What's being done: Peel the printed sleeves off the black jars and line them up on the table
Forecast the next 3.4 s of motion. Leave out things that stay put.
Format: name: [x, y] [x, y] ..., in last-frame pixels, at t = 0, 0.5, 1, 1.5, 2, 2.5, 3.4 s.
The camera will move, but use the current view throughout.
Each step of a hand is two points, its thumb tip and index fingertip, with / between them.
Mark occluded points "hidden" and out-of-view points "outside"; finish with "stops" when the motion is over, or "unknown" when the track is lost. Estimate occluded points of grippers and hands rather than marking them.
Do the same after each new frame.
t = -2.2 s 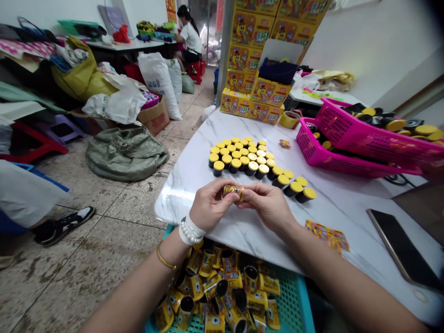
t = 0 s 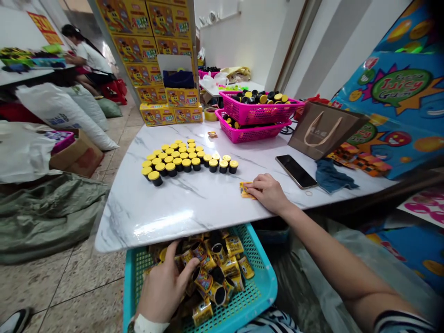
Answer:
flat yellow printed sleeve: [246, 190] [243, 197] [223, 183] [143, 206] [142, 210] [154, 211] [159, 194]
small stack of yellow printed sleeves: hidden hidden hidden [136, 213] [164, 204] [163, 206] [160, 210]
left hand: [192, 255]/[181, 241] [185, 234]/[185, 231] [188, 209]/[186, 204] [136, 197]/[142, 197] [142, 197]/[146, 198] [142, 196]/[145, 190] [134, 212]/[143, 210]
right hand: [248, 187]/[246, 187] [239, 187]/[236, 187] [219, 179]/[218, 183] [138, 198]/[140, 191] [161, 197]/[165, 202] [154, 204]/[155, 204] [156, 186]/[165, 198]

